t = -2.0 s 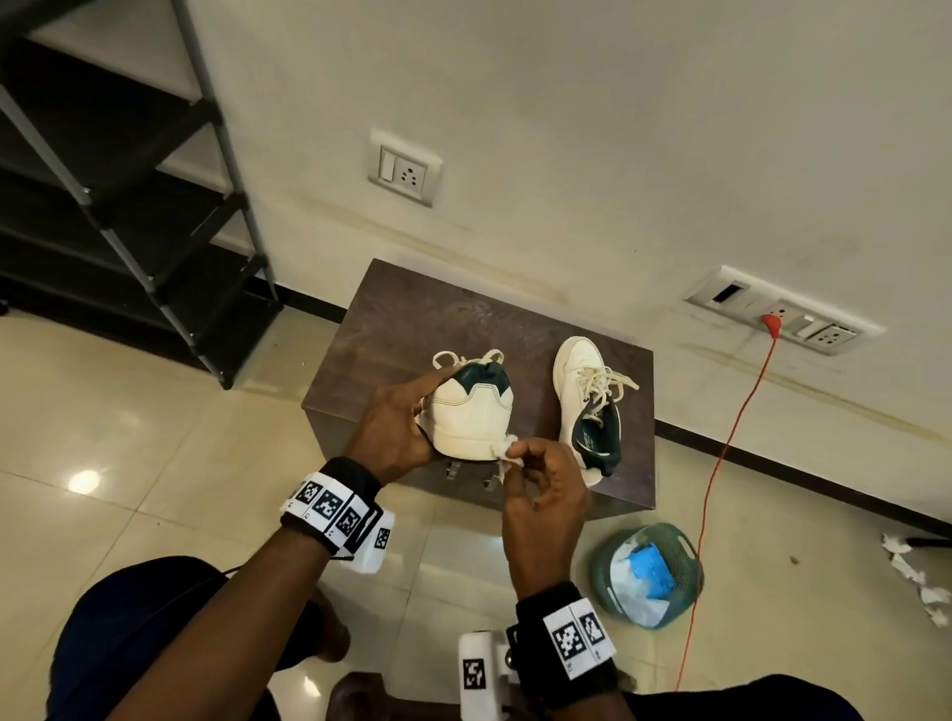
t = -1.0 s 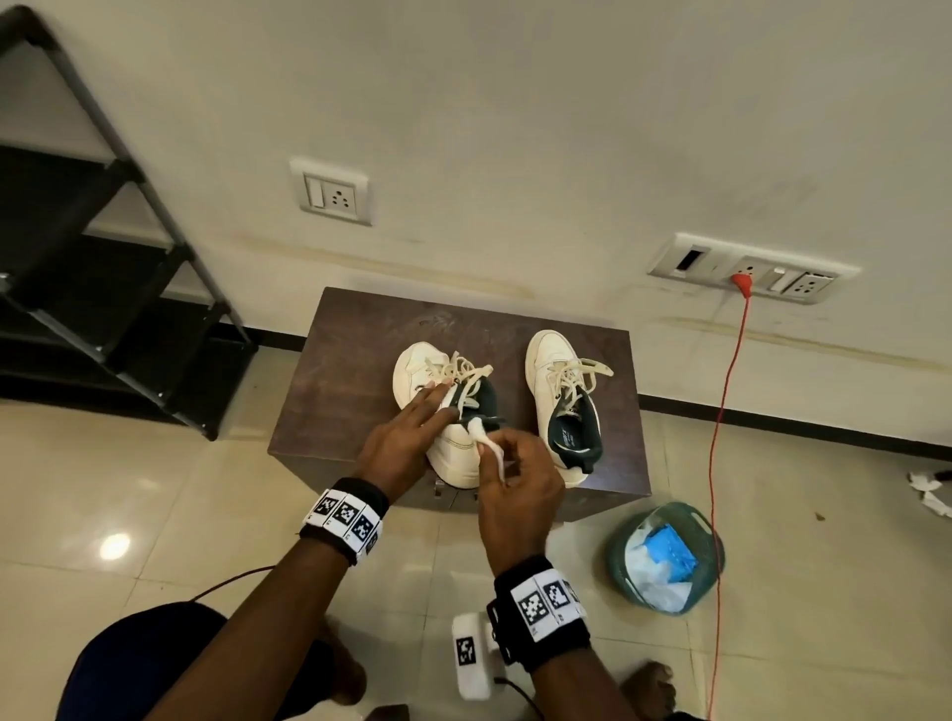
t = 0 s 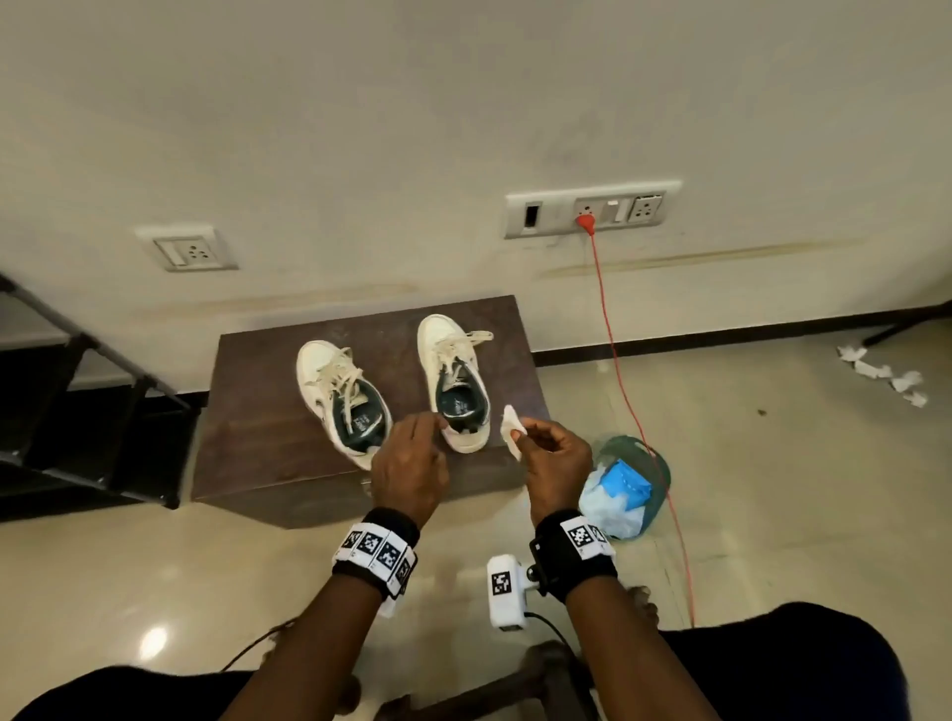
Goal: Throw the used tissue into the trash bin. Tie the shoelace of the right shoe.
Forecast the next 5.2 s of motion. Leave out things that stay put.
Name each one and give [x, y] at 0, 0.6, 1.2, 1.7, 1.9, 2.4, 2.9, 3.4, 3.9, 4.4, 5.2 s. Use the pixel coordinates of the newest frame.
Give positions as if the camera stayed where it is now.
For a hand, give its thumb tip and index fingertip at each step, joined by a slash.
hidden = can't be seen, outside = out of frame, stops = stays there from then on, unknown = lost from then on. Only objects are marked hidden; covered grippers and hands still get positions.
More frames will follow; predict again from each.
white sneaker with green lining: [454, 382] [454, 382] [454, 382] [454, 382] [454, 382] [456, 387] [458, 403] [460, 402] [457, 395] [456, 394] [459, 404]
small white tissue: [512, 430] [633, 463] [634, 479] [634, 479] [634, 479] [634, 479] [634, 479] hidden hidden hidden hidden
left hand: [435, 466]/[447, 435] [587, 483]/[602, 460] [602, 484]/[620, 456] [487, 421]/[487, 404] [444, 410]/[435, 399] [441, 404]/[434, 393] [450, 418]/[439, 405] [445, 361]/[442, 360] [368, 373]/[377, 393] [405, 369]/[394, 362] [432, 377]/[440, 364]
right hand: [516, 435]/[522, 425] [647, 466]/[650, 460] [662, 478]/[657, 469] [504, 396]/[506, 392] [480, 392]/[481, 386] [473, 402]/[483, 392] [471, 412]/[487, 408] [465, 370]/[468, 369] [506, 329]/[502, 324] [502, 335]/[507, 311] [470, 372]/[461, 365]

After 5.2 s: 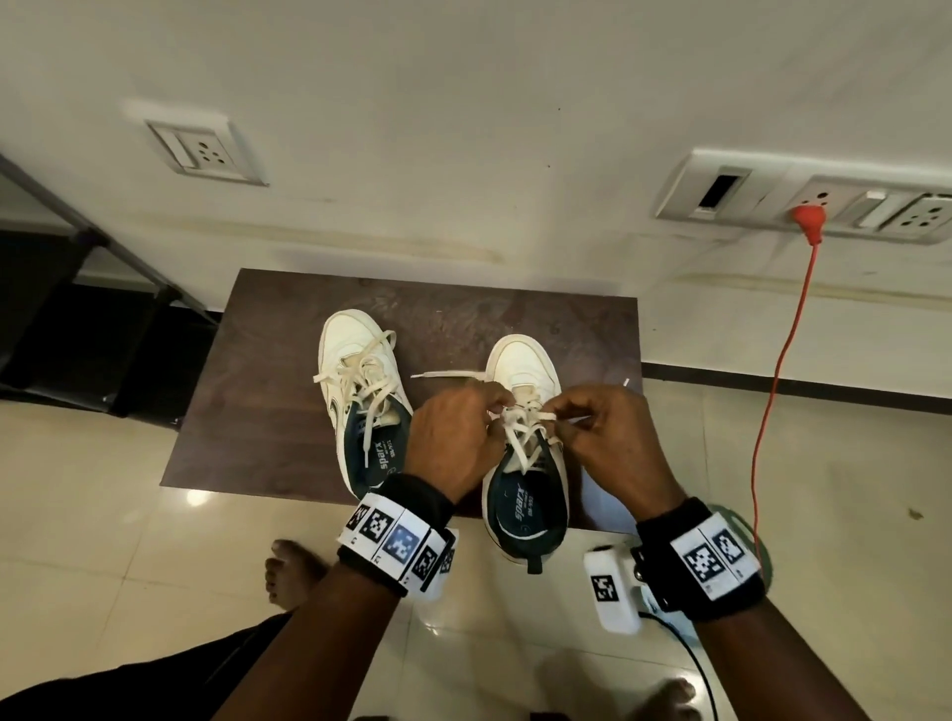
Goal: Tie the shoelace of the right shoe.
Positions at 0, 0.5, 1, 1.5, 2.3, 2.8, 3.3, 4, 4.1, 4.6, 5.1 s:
left hand: [497, 420]/[512, 402] [496, 421]/[501, 412] [498, 409]/[498, 406] [511, 435]/[509, 431] [508, 427]/[514, 419] [505, 429]/[512, 420] [505, 435]/[508, 424] [496, 414]/[497, 420] [497, 421]/[499, 420] [498, 404]/[499, 418] [491, 394]/[492, 398]

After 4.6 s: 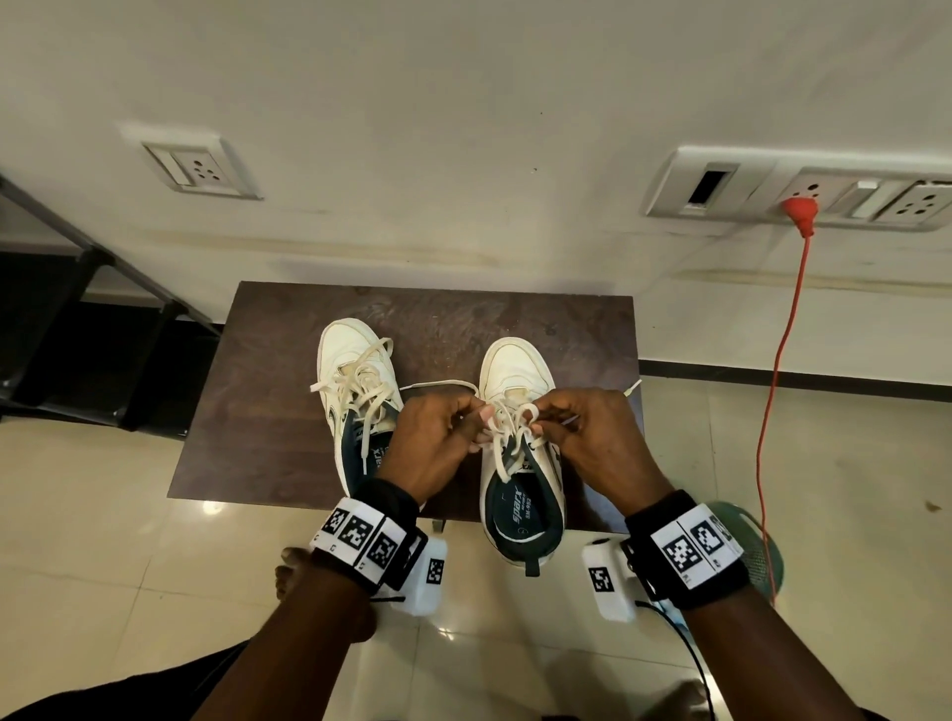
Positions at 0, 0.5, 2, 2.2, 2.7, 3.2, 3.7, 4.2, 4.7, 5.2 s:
white sneaker with green lining: [521, 450] [520, 450] [503, 453] stops
left hand: [492, 407]/[494, 421] [484, 398]/[486, 402] [471, 414]/[448, 412] [471, 428]/[470, 423] [463, 436]/[423, 407] [475, 440]/[472, 429] [485, 442]/[476, 434] [471, 434]/[474, 432] stops
right hand: [533, 425]/[524, 411] [539, 419]/[531, 408] [527, 455]/[528, 447] [524, 455]/[522, 447] [512, 438]/[503, 429] [524, 462]/[516, 434] [511, 445]/[509, 437] [519, 442]/[511, 426] stops

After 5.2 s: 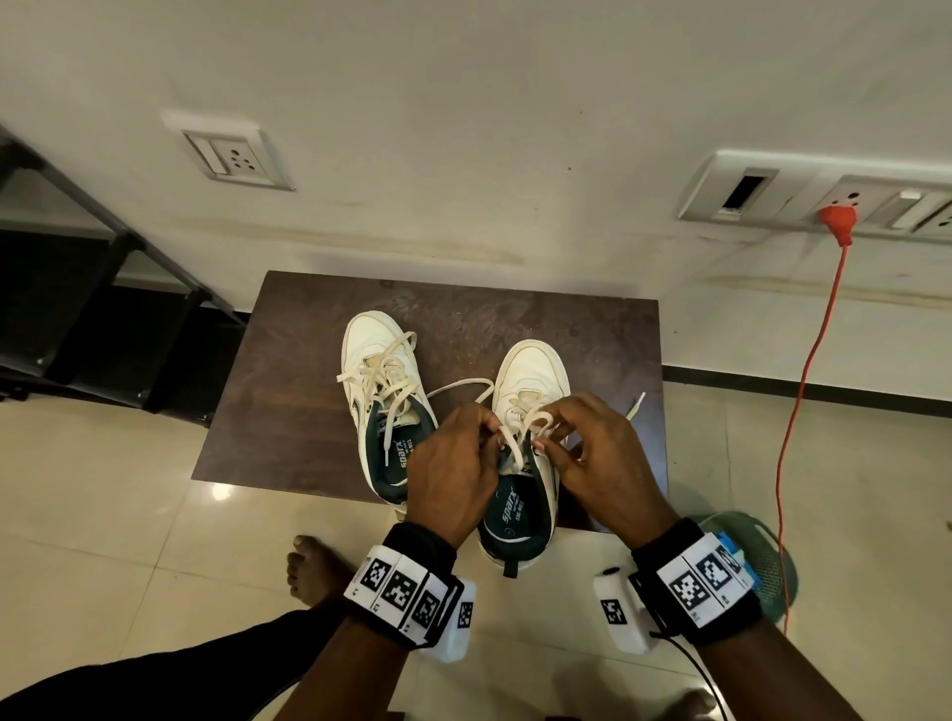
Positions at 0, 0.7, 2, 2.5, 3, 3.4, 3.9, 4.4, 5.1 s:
left hand: [495, 435]/[497, 429] [489, 427]/[485, 421] [506, 431]/[510, 427] [491, 417]/[503, 413] [481, 453]/[478, 467] [495, 449]/[486, 450] [455, 392]/[451, 399] [419, 412]/[422, 408] [483, 443]/[483, 464]
right hand: [538, 435]/[541, 420] [544, 437]/[544, 424] [543, 426]/[534, 420] [548, 441]/[540, 430] [551, 452]/[552, 451] [528, 452]/[522, 449] [518, 452]/[524, 451] [522, 463]/[524, 448] [579, 421]/[573, 419]

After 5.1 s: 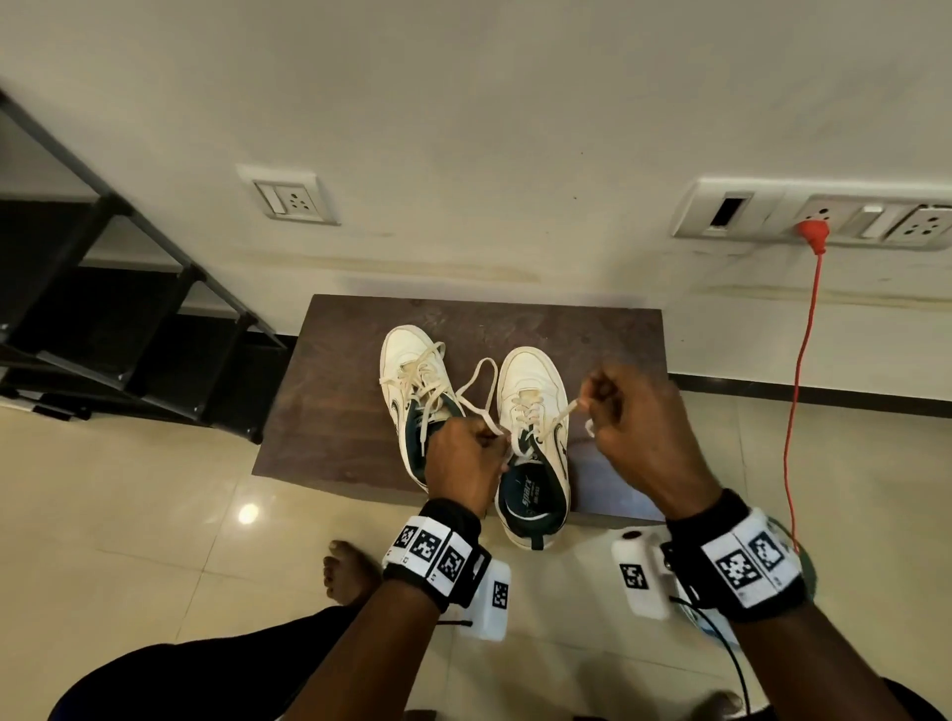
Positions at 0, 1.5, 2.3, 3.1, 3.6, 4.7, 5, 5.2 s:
white sneaker with green lining: [533, 446] [547, 441] [550, 447] [555, 451] [549, 456] [538, 462] [542, 454] [542, 453]
left hand: [506, 434]/[508, 451] [525, 420]/[515, 448] [520, 402]/[527, 420] [545, 391]/[553, 396] [510, 395]/[518, 391] [442, 318]/[447, 320] [364, 364]/[368, 371] [396, 388]/[389, 404]
right hand: [589, 407]/[583, 404] [560, 409]/[571, 400] [579, 384]/[561, 396] [601, 330]/[573, 329] [551, 373]/[534, 397] [602, 351]/[601, 341] [662, 365]/[662, 364] [650, 378]/[647, 369]

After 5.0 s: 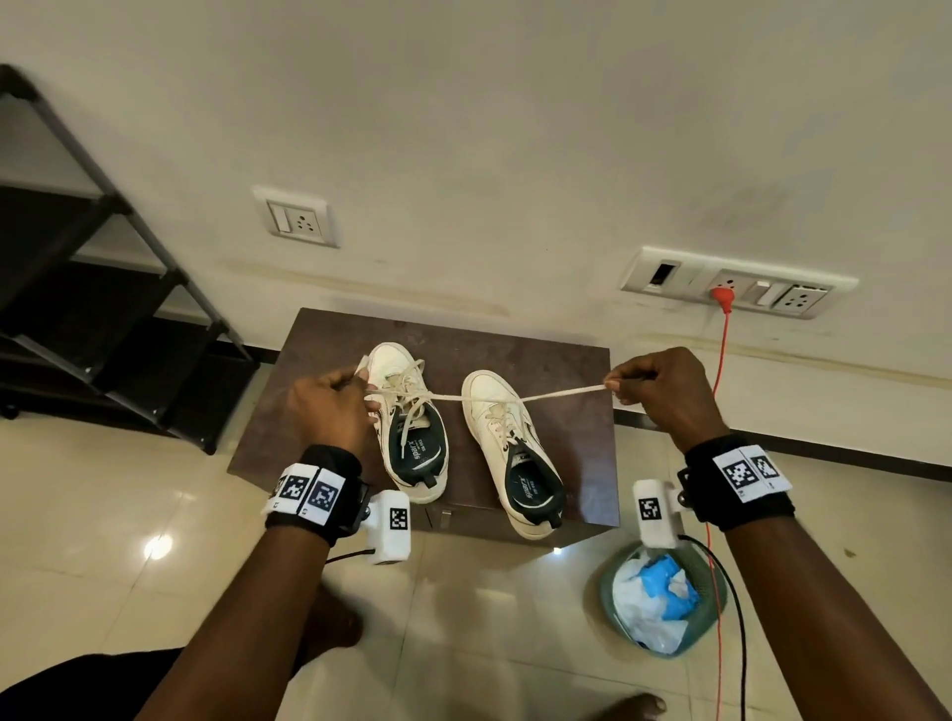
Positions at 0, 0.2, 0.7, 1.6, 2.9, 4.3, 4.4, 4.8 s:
left hand: [363, 368]/[365, 376] [390, 392]/[381, 406] [507, 430]/[495, 413] [442, 425]/[428, 431] [497, 418]/[497, 420] [513, 403]/[504, 427] [512, 425]/[504, 438] [499, 435]/[489, 430]
right hand: [611, 385]/[612, 384] [601, 396]/[599, 389] [532, 427]/[524, 425] [595, 444]/[599, 443] [546, 435]/[548, 434] [538, 417]/[534, 420] [540, 433]/[537, 433] [544, 433]/[538, 430]

